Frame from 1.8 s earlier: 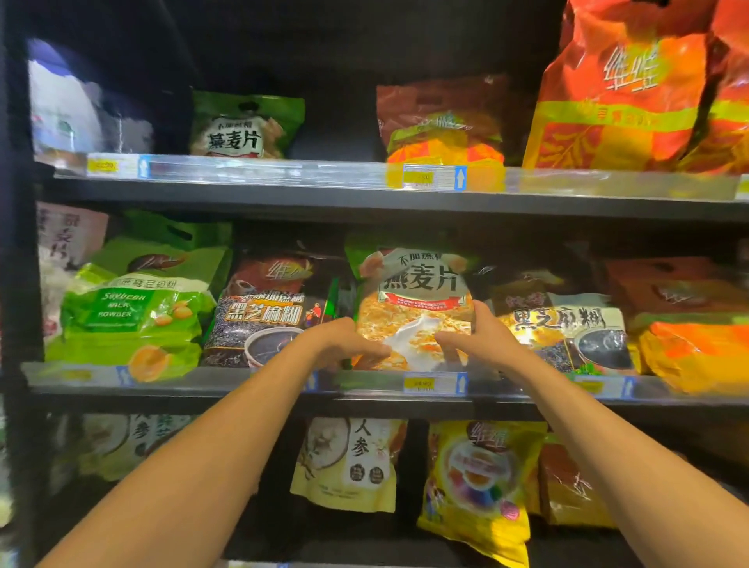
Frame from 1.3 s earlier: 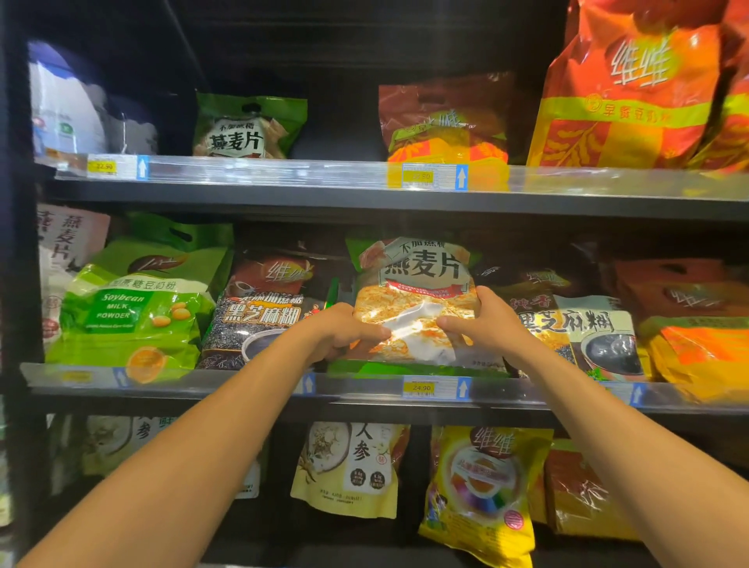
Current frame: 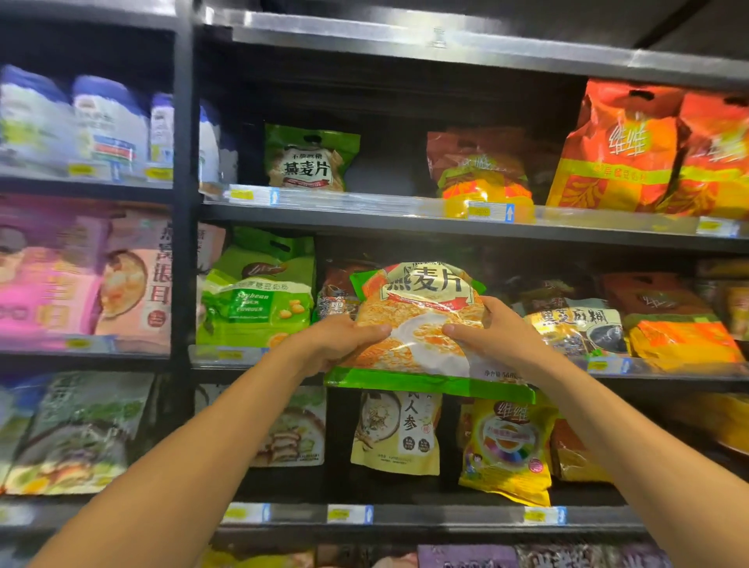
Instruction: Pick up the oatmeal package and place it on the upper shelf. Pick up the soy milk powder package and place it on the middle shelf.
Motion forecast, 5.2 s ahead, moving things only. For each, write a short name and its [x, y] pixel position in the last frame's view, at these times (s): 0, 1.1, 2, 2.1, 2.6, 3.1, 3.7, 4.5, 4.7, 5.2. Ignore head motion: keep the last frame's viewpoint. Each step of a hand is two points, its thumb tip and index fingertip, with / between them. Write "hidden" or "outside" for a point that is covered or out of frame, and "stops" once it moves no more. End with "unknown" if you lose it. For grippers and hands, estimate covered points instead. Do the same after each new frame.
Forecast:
oatmeal bag with green edges: [421, 326] [269, 190] [303, 139] [302, 142] [302, 159] [302, 165] stops
left hand: [393, 325]/[371, 350] [216, 203]/[218, 210] [273, 140]/[258, 158] [275, 144]/[259, 160] [280, 181]/[261, 179] [278, 184]/[261, 184] [275, 176]/[254, 175] [251, 188]/[236, 137] [234, 214]/[220, 158] [207, 289]/[193, 235]
right hand: [448, 328]/[465, 309] [280, 198]/[322, 156] [308, 135]/[321, 132] [305, 139]/[324, 136] [310, 179]/[325, 161] [313, 180]/[328, 168] [312, 176]/[332, 164] [312, 192]/[329, 148] [308, 217]/[320, 170] [291, 303]/[311, 255]

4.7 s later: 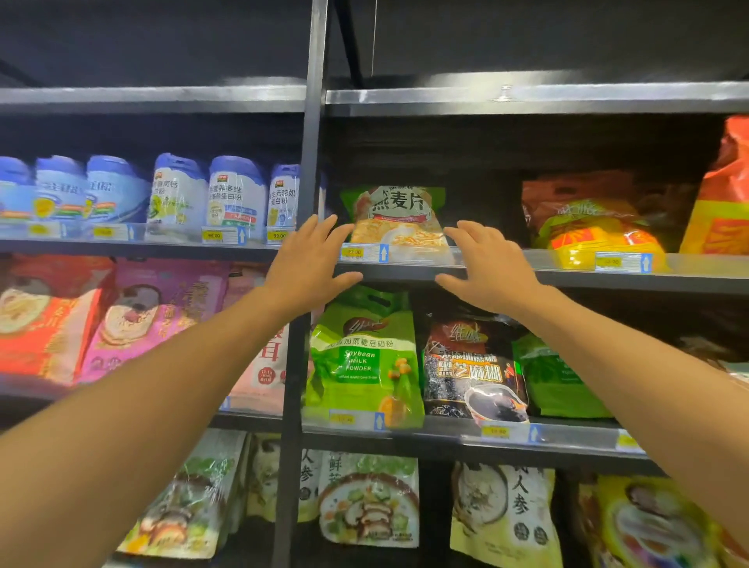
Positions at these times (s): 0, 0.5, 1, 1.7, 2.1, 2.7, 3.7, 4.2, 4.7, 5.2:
green soy milk powder bag: [364, 360] [364, 360] [364, 360] [364, 355] [369, 348] [379, 359] [391, 370] [395, 410] [427, 469] [520, 522]
left hand: [361, 274]/[349, 221] [339, 352]/[322, 296] [360, 386]/[334, 361] [366, 398]/[313, 338] [369, 380]/[323, 332] [348, 361]/[333, 337] [352, 373]/[366, 380] [338, 405]/[365, 416] [359, 472]/[352, 466] [453, 478]/[465, 482]
right hand: [435, 275]/[446, 227] [423, 369]/[438, 315] [402, 363]/[423, 324] [376, 374]/[394, 361] [377, 364]/[399, 329] [411, 347]/[415, 319] [438, 358]/[441, 326] [461, 411]/[471, 361] outside/[496, 525] outside

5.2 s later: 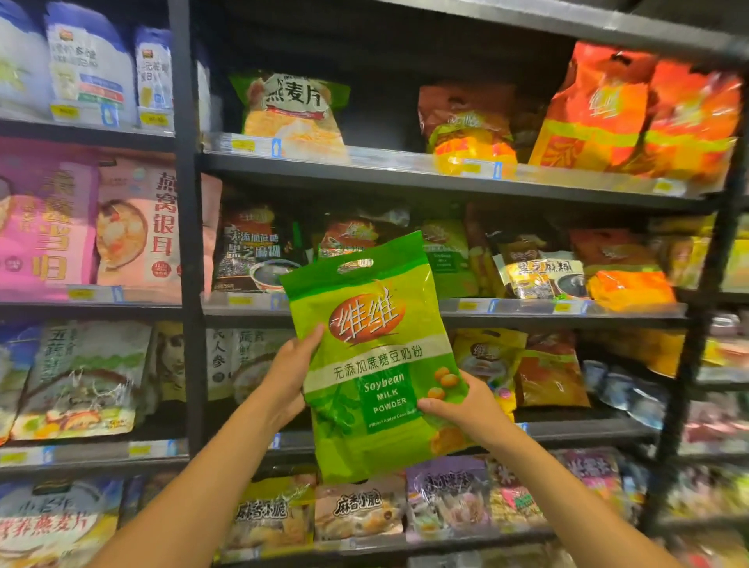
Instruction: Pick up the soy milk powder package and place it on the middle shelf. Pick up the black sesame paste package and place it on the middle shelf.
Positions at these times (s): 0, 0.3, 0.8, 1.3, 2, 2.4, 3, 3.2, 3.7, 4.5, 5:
green soy milk powder bag: [377, 357] [446, 359] [511, 328] [488, 294] [461, 262] [457, 252] [448, 256] [448, 257] [452, 256] stops
left hand: [326, 329]/[337, 334] [408, 324]/[407, 326] [491, 327]/[477, 312] [471, 281]/[465, 282] [433, 261]/[434, 257] [426, 251]/[427, 245] [416, 272]/[412, 269] [420, 270]/[414, 268] [443, 269]/[424, 256] [439, 302]/[418, 263] [377, 300]/[343, 264]
right hand: [422, 411]/[435, 390] [489, 407]/[501, 394] [560, 356]/[554, 347] [533, 314]/[535, 296] [486, 266]/[491, 258] [479, 256]/[492, 249] [470, 277]/[485, 264] [470, 278]/[485, 265] [476, 279]/[490, 255] [489, 301]/[502, 269] [432, 287]/[446, 256]

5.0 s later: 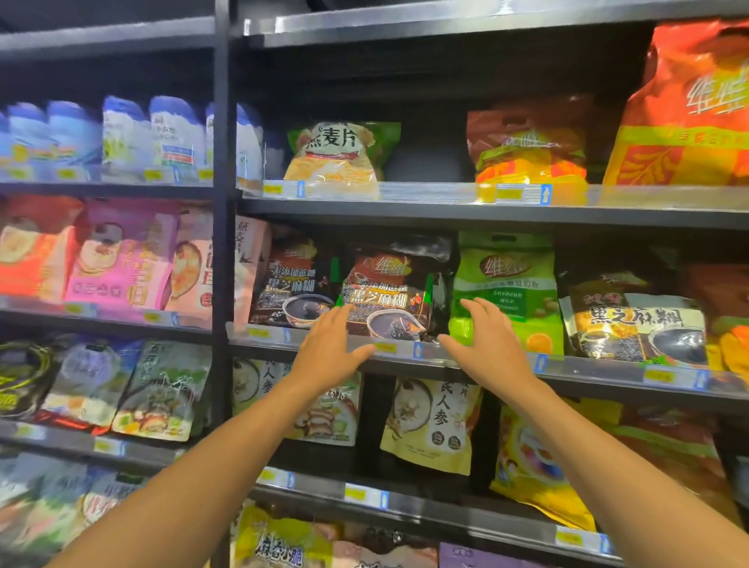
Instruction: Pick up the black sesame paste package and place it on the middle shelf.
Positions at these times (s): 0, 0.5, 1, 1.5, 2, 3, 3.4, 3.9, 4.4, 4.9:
black sesame paste bag with green edges: [387, 293] [387, 293] [379, 299] [378, 286] [385, 297] [305, 289] [310, 280] [312, 281] [312, 289] [312, 289]
left hand: [375, 345]/[347, 303] [351, 294]/[332, 285] [357, 299]/[348, 300] [352, 268]/[342, 274] [359, 304]/[354, 288] [274, 293]/[272, 287] [276, 281]/[276, 275] [276, 275]/[270, 267] [269, 301]/[267, 285] [272, 301]/[261, 277]
right hand: [440, 334]/[466, 298] [392, 322]/[442, 290] [383, 329]/[417, 312] [382, 295]/[430, 276] [407, 313]/[442, 293] [307, 299]/[339, 299] [307, 286]/[332, 284] [297, 281]/[338, 284] [298, 311]/[332, 301] [292, 314]/[329, 305]

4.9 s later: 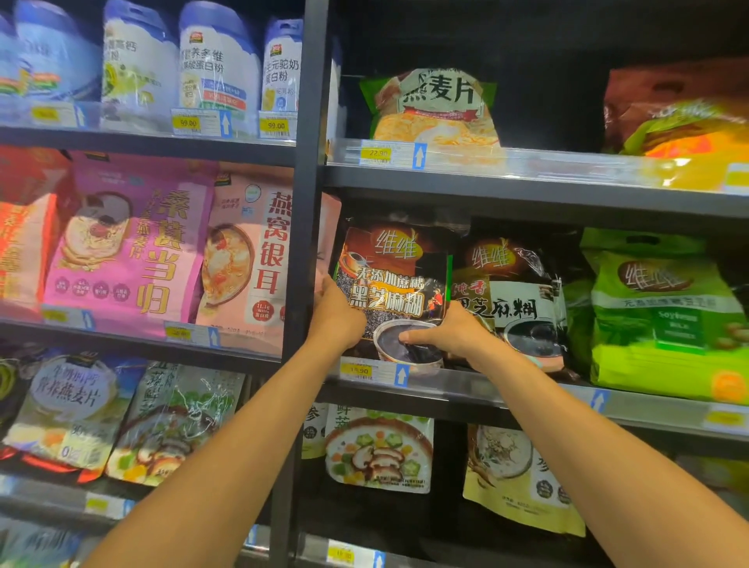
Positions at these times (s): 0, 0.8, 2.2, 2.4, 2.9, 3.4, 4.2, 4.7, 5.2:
black sesame paste bag with green edges: [391, 295] [377, 287] stops
left hand: [357, 315]/[336, 279] [418, 340]/[389, 283] outside outside outside outside/[743, 370] outside outside outside
right hand: [399, 338]/[423, 320] [466, 338]/[494, 296] outside outside outside outside outside outside outside

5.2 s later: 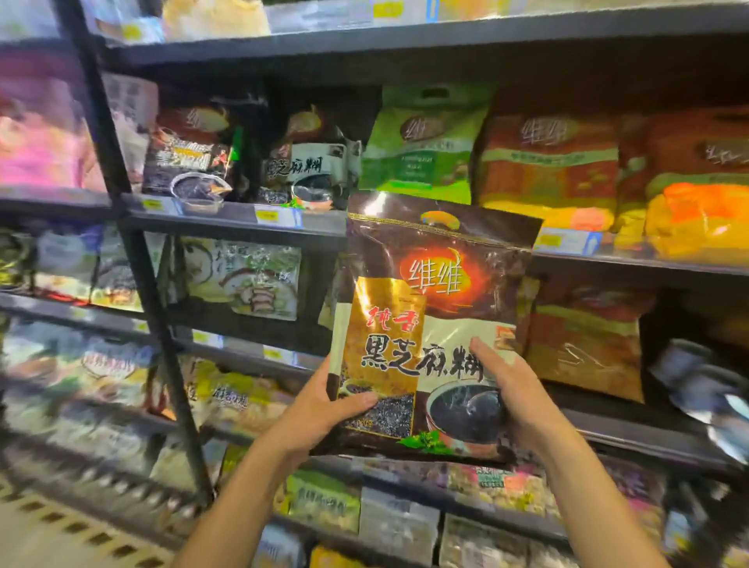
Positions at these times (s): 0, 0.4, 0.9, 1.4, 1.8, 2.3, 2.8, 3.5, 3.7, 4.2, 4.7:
black sesame paste bag with gold and white label: [428, 330] [290, 393] [189, 380] [237, 226] [271, 173] [289, 149] [300, 163] [292, 162] [285, 160] [266, 158] [266, 158]
left hand: [376, 399]/[367, 362] [236, 457]/[233, 430] [116, 440]/[145, 405] [192, 269]/[198, 257] [235, 174]/[241, 184] [259, 145]/[258, 158] [270, 184]/[272, 189] [265, 171]/[248, 178] [252, 177]/[247, 164] [196, 266]/[192, 237] [196, 356]/[198, 319]
right hand: [470, 340]/[450, 349] [322, 404]/[323, 402] [227, 385]/[236, 382] [262, 225]/[268, 234] [293, 150]/[298, 167] [312, 124]/[316, 140] [311, 153]/[325, 169] [310, 154]/[337, 161] [311, 171]/[339, 160] [256, 252]/[266, 238] [261, 347]/[279, 331]

